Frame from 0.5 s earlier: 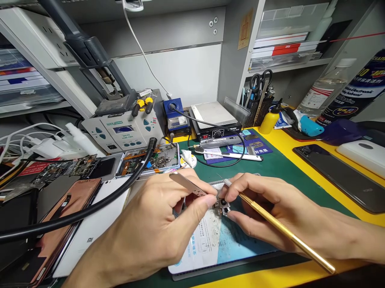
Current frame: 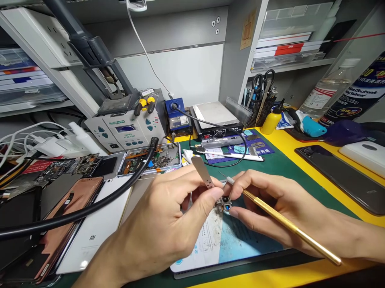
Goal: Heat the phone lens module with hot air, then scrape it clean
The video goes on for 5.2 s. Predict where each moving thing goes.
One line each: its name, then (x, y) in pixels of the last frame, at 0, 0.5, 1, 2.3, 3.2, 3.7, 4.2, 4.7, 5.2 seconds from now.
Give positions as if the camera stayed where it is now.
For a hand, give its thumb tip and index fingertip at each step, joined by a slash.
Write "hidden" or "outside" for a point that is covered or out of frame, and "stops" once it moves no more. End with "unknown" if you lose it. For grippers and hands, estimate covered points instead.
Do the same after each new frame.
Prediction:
silver metal tweezers: (206, 179) (207, 180) (209, 180) (204, 165) (209, 173) (210, 176) (208, 177) (202, 179) (203, 179)
gold-handled precision knife: (282, 220) (284, 221) (284, 221) (274, 220) (288, 163) (285, 159) (287, 161) stops
left hand: (214, 193)/(224, 197) (215, 192)/(225, 202) (218, 193)/(230, 199) (209, 179)/(214, 194) (214, 185)/(220, 194) (214, 186)/(220, 197) (218, 188)/(221, 190) (213, 188)/(220, 197) (214, 188)/(220, 199)
right hand: (234, 219)/(233, 204) (234, 221)/(235, 207) (234, 217)/(236, 206) (235, 216)/(235, 207) (242, 169)/(226, 171) (243, 165)/(230, 173) (244, 166)/(232, 181) (243, 169)/(232, 179) (243, 168)/(237, 185)

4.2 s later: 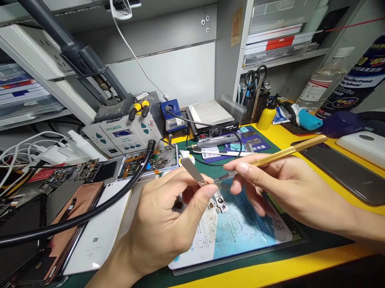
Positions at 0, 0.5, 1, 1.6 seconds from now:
left hand: (209, 187)/(212, 190) (203, 188)/(210, 196) stops

